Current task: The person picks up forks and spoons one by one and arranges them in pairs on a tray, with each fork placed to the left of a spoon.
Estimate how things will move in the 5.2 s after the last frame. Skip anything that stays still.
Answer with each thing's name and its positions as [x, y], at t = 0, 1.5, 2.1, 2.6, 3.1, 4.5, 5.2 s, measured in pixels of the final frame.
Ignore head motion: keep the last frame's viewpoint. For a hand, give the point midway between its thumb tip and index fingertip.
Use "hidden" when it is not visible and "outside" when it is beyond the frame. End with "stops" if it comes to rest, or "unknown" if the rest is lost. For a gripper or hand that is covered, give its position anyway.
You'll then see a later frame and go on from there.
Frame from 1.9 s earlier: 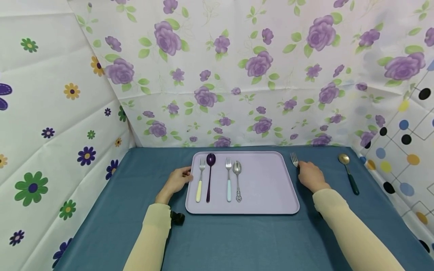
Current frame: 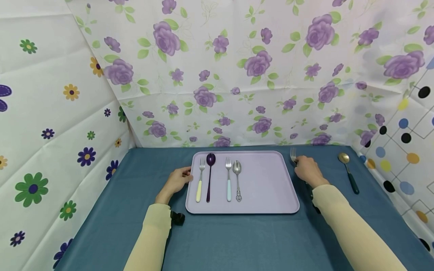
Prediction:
fork with dark green handle: [302, 172] [286, 173] [276, 174] [271, 176] [265, 177] [257, 178] [256, 178]
right hand: [292, 163] [276, 163] [268, 164] [263, 165] [258, 166] [253, 172] [251, 171]

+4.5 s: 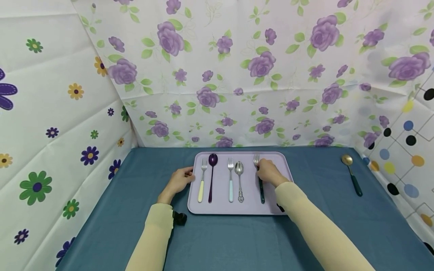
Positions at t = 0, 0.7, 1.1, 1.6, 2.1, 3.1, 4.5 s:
right hand: [255, 173] [254, 172] [254, 172] [253, 171] [255, 167] [265, 161] [280, 160]

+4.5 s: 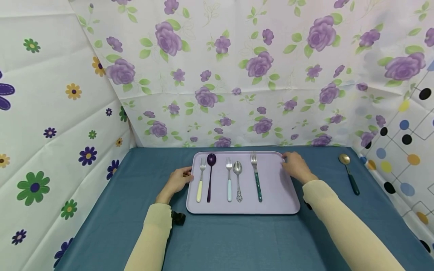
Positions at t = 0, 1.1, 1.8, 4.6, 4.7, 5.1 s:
right hand: [278, 159] [298, 160] [314, 162] unknown

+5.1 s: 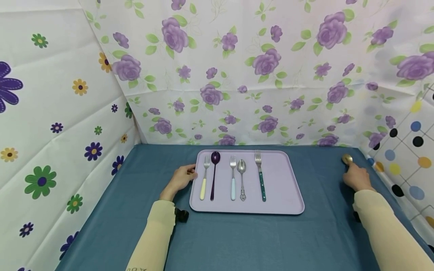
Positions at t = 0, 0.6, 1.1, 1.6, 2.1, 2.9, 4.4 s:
gold spoon with dark green handle: [355, 175] [349, 173] [344, 171] [338, 170] [330, 169] [312, 168] [290, 170]
right hand: [343, 167] [337, 166] [332, 163] [327, 161] [319, 159] [303, 159] [281, 163]

